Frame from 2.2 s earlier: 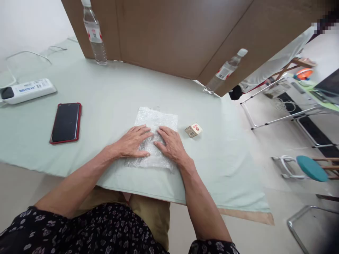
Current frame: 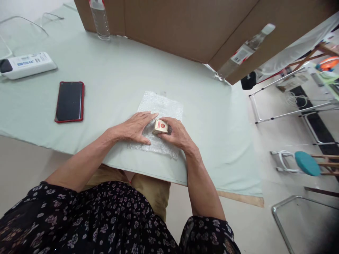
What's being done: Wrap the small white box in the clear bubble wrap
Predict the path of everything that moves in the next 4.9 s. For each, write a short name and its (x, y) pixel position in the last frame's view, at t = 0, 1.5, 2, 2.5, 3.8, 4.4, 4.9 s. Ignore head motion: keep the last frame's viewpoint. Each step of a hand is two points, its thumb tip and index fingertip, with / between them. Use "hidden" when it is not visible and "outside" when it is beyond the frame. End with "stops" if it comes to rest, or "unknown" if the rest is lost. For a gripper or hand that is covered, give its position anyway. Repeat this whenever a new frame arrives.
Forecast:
clear bubble wrap sheet: (160, 123) (162, 115) (162, 116) (161, 116) (163, 117) (165, 117) (168, 118)
left hand: (150, 144)/(159, 115) (158, 125)/(155, 126) (160, 123)/(155, 125) (161, 124)/(156, 125) (145, 122)/(139, 123) (150, 126)/(148, 122) (157, 123)/(154, 121)
right hand: (160, 134)/(158, 120) (169, 126)/(169, 129) (169, 124)/(169, 127) (180, 124)/(175, 122) (157, 131)/(156, 125) (157, 130)/(155, 126) (157, 134)/(157, 129)

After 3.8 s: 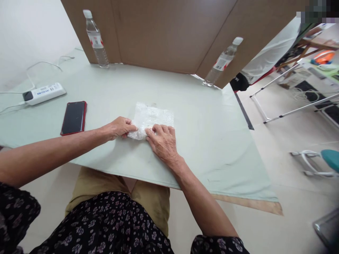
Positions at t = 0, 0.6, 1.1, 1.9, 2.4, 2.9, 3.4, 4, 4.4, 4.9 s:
small white box with red logo: (148, 133) (149, 133) (149, 134) (154, 134) (155, 134) (157, 136) (154, 133) stops
clear bubble wrap sheet: (153, 123) (155, 123) (157, 123) (161, 126) (160, 125) (159, 124) (156, 122) (156, 122) (155, 122) (157, 125)
left hand: (137, 129)/(131, 129) (142, 132)/(140, 129) (147, 129)/(144, 126) (150, 133)/(155, 133) (150, 135)/(158, 132) (151, 136)/(158, 135) (152, 134)/(156, 127) (152, 135)/(155, 129) (155, 129)/(152, 130) (153, 133)/(156, 127)
right hand: (149, 136)/(147, 131) (148, 135)/(147, 132) (149, 139)/(149, 134) (170, 138)/(179, 130) (162, 134)/(173, 122) (160, 126)/(170, 120) (156, 129)/(163, 119) (159, 133)/(157, 120) (154, 139)/(154, 118) (165, 124)/(161, 114)

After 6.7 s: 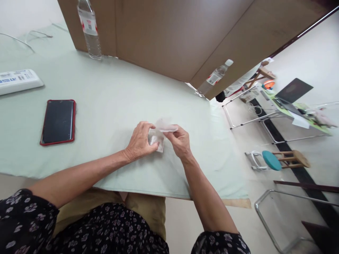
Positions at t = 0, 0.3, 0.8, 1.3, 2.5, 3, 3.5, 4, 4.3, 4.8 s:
clear bubble wrap sheet: (161, 135) (159, 148) (162, 137) (156, 137) (154, 141) (153, 143) (152, 144) (150, 143) stops
left hand: (155, 142)/(157, 128) (156, 144)/(159, 136) (155, 144)/(159, 136) (157, 138)/(156, 136) (153, 141)/(157, 136) (153, 138)/(155, 137) (152, 135)/(152, 138) (150, 136)/(151, 135) (149, 138)/(151, 136) (148, 135)/(151, 133)
right hand: (164, 131)/(163, 131) (161, 150)/(159, 147) (162, 133)/(160, 132) (157, 142)/(154, 132) (156, 131)/(155, 135) (157, 132)/(155, 132) (155, 137)/(150, 137) (150, 146)/(150, 139) (149, 148)/(149, 141) (150, 146)/(152, 134)

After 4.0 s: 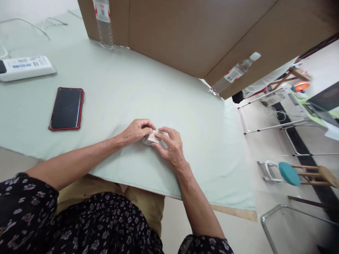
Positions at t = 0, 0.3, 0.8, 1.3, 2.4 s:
left hand: (154, 131)/(155, 131) (153, 133)/(155, 132) (151, 130)/(155, 129) (151, 129)/(155, 127) (150, 137)/(158, 114)
right hand: (153, 142)/(153, 135) (152, 143)/(152, 137) (153, 142)/(156, 129) (154, 142)/(158, 131) (155, 141)/(166, 119)

